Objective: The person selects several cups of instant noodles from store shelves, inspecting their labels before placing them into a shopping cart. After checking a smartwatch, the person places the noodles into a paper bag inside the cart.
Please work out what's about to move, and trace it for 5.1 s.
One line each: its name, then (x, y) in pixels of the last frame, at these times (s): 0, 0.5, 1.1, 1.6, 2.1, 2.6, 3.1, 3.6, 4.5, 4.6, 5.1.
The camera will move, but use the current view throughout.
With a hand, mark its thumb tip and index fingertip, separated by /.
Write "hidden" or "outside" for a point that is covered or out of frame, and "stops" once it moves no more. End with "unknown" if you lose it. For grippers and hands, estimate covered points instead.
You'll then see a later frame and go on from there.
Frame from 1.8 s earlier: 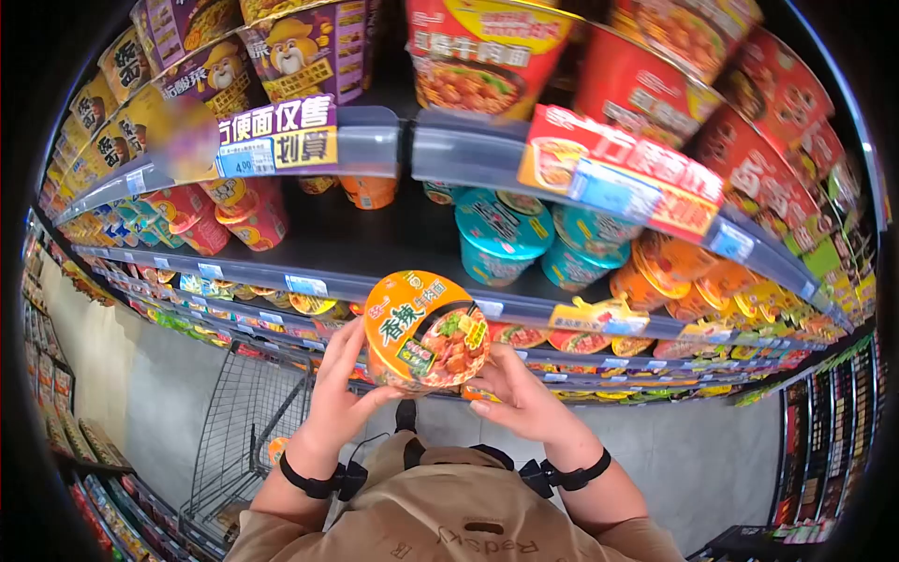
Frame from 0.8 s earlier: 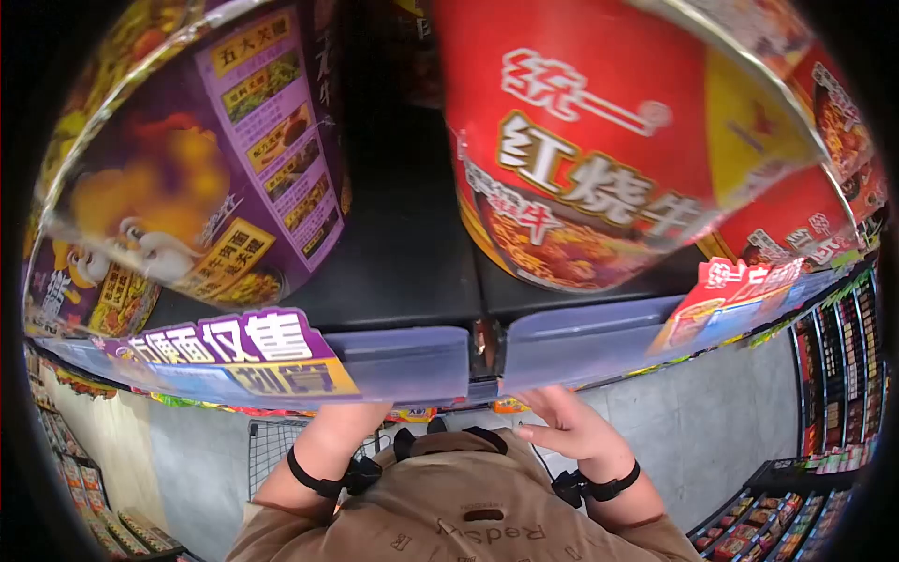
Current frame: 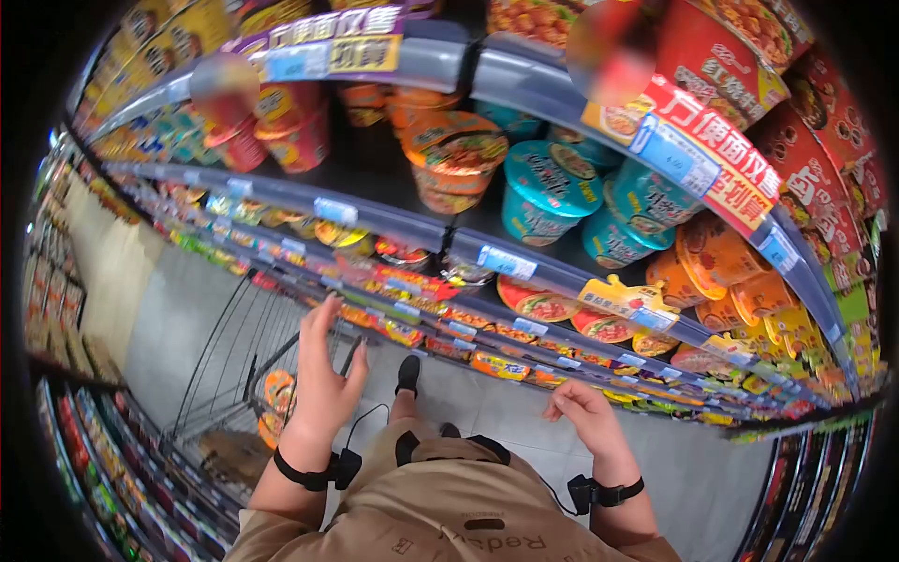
orange instant noodle cup: (281, 389) (281, 389) (281, 389) (278, 389) (248, 380) (302, 358) (403, 334) (346, 181) (359, 175) (360, 174) (369, 149)
left hand: (357, 350)/(334, 297) (255, 439)/(231, 413) (246, 430)/(244, 427) (268, 401)/(265, 399) (223, 400)/(218, 379) (282, 387)/(256, 324) (395, 377)/(361, 299) (329, 230)/(298, 171) (344, 180)/(347, 155) (347, 176)/(334, 136) (300, 234)/(272, 181)
right hand: (557, 399)/(553, 405) (453, 400)/(463, 416) (275, 379)/(283, 384) (274, 384)/(285, 380) (259, 360)/(271, 360) (352, 343)/(342, 353) (460, 373)/(444, 328) (376, 246)/(393, 178) (379, 208)/(389, 174) (380, 225)/(386, 188) (447, 306)/(435, 282)

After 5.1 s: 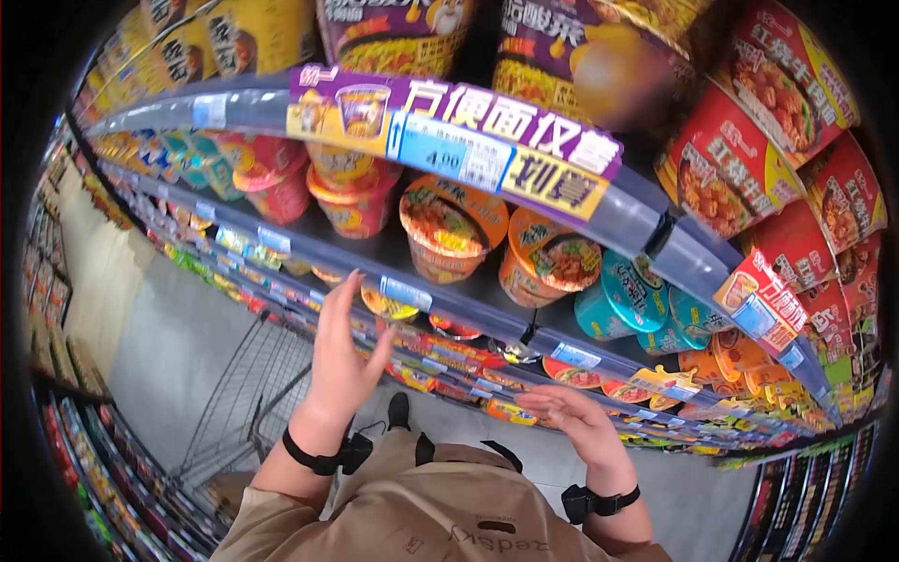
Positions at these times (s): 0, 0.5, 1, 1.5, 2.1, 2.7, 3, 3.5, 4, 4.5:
orange instant noodle cup: (288, 477) (288, 477) (288, 477) (291, 475) (289, 472) (272, 450) (366, 457) (474, 412) (465, 261) hidden
left hand: (383, 332)/(353, 272) (294, 496)/(282, 482) (250, 519)/(240, 510) (270, 484)/(269, 483) (254, 481)/(247, 475) (263, 496)/(212, 436) (357, 506)/(315, 425) (470, 488)/(425, 412) (441, 333)/(389, 232) (425, 230)/(430, 204)
right hand: (551, 417)/(532, 391) (503, 465)/(487, 457) (365, 476)/(362, 477) (288, 472)/(296, 457) (281, 469)/(295, 453) (285, 440)/(285, 452) (426, 480)/(405, 456) (532, 488)/(529, 418) (520, 375)/(532, 272) (504, 285)/(510, 231)

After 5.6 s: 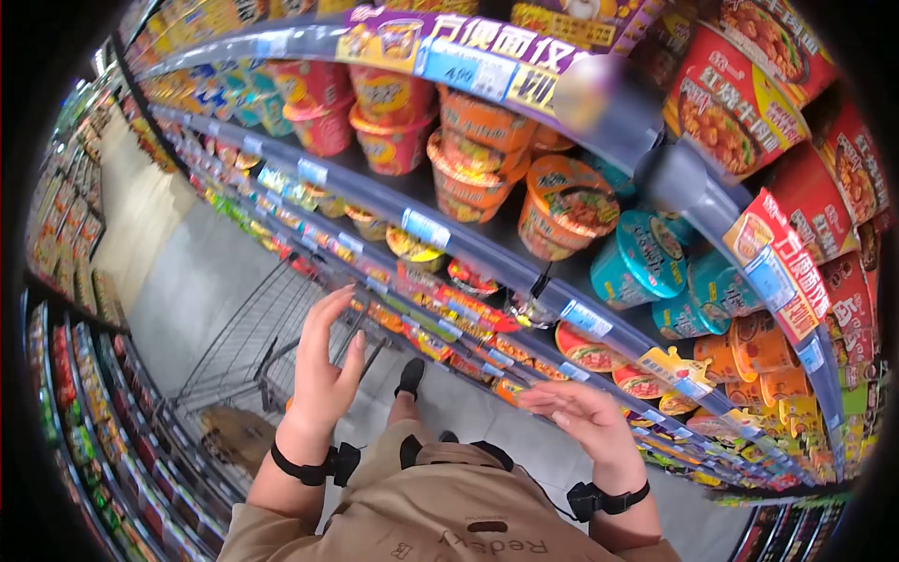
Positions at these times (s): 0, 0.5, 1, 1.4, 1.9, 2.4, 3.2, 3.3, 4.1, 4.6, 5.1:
teal instant noodle cup: (312, 383) (312, 383) (312, 383) (312, 383) (312, 381) (262, 362) (519, 413) (549, 402) (680, 273) (662, 273) (672, 242)
left hand: (357, 338)/(351, 297) (253, 439)/(235, 417) (258, 430)/(253, 421) (291, 399)/(293, 397) (292, 392)/(288, 384) (248, 386)/(228, 342) (497, 416)/(488, 360) (524, 416)/(514, 357) (660, 291)/(664, 210) (661, 280)/(655, 220) (561, 346)/(577, 274)
right hand: (556, 419)/(539, 383) (463, 435)/(442, 420) (296, 376)/(294, 376) (297, 370)/(308, 369) (320, 375)/(334, 370) (281, 344)/(284, 348) (546, 474)/(553, 419) (570, 474)/(581, 413) (706, 328)/(715, 268) (709, 362)/(714, 303) (667, 445)/(668, 393)

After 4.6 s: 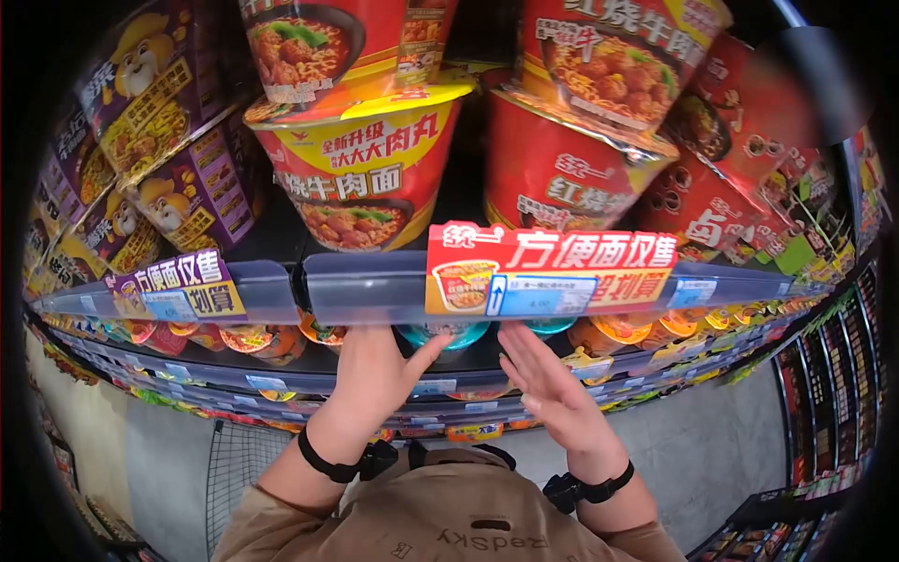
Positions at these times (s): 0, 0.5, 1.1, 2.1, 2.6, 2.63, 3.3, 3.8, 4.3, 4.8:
teal instant noodle cup: (442, 333) (431, 311) stops
orange instant noodle cup: (310, 544) (310, 544) (310, 544) (308, 544) (321, 537) (315, 538) (276, 518) (276, 518) (279, 525) (243, 522)
left hand: (442, 342)/(403, 291) (380, 451)/(331, 412) outside/(247, 548) (294, 560)/(298, 561) (299, 552)/(303, 552) (291, 553)/(295, 551) (284, 557)/(288, 553) (280, 542)/(279, 543) (283, 538)/(280, 538) (254, 550)/(236, 533)
right hand: (525, 403)/(517, 326) (545, 477)/(523, 428) (403, 531)/(380, 518) (286, 551)/(294, 546) (304, 535)/(314, 528) (299, 535)/(310, 529) (276, 521)/(283, 521) (274, 525)/(280, 510) (268, 531)/(264, 518) (243, 520)/(252, 526)

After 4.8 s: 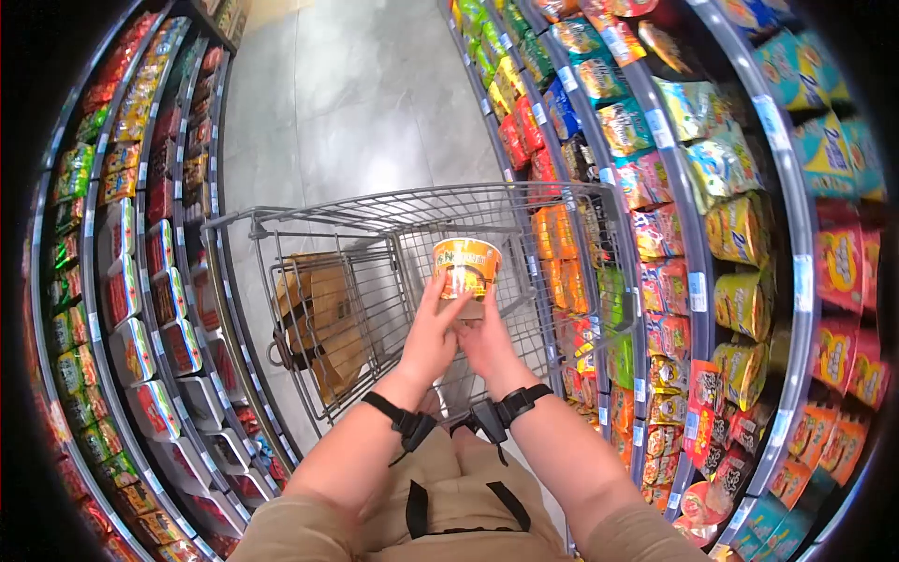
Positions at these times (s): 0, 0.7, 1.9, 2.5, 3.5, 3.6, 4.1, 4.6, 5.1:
orange instant noodle cup: (465, 268) (673, 498) (797, 520) (801, 503) (821, 487) stops
left hand: (444, 328)/(470, 292) outside/(690, 506) (782, 534)/(820, 504) (797, 511)/(822, 491) (647, 542)/(671, 529) outside/(624, 551) outside (208, 462)/(200, 446) (249, 368)/(272, 360)
right hand: (493, 290)/(468, 288) (675, 543)/(684, 493) outside/(791, 543) (776, 545)/(797, 527) (665, 561)/(666, 553) (656, 557)/(656, 550) (643, 553)/(639, 544) outside/(474, 555) outside

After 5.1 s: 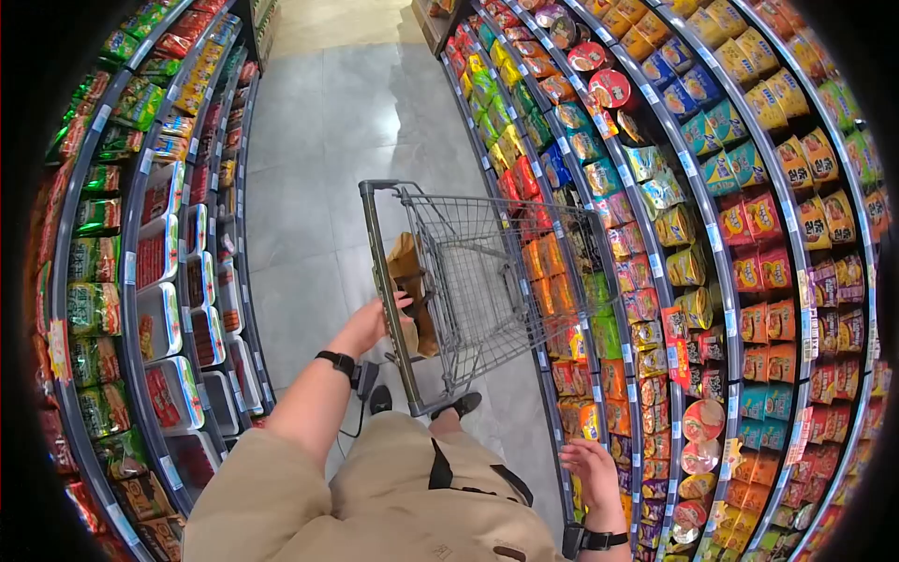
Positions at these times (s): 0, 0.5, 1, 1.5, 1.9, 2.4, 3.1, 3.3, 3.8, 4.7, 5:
brown paper bag: (410, 292) (405, 294) (390, 306) (380, 302) (385, 309) (378, 348) stops
small black device: hidden hidden hidden hidden hidden hidden hidden hidden hidden (339, 379) (481, 453)
left hand: (392, 296)/(406, 297) (385, 281)/(413, 304) (368, 281)/(399, 303) (300, 345)/(312, 347) (366, 288)/(373, 288) (394, 306)/(392, 307) (352, 342)/(351, 337) (387, 310)/(386, 305) (382, 354)/(379, 351) (335, 378)/(341, 370) (468, 451)/(482, 437)
right hand: (582, 448)/(573, 442) (568, 456)/(557, 451) (572, 419)/(560, 418) (555, 335)/(547, 336) (519, 346)/(520, 342) (481, 341)/(478, 339) (484, 341)/(481, 337) (484, 343)/(482, 338) (481, 343)/(478, 340) (483, 337)/(476, 337) (523, 402)/(503, 399)

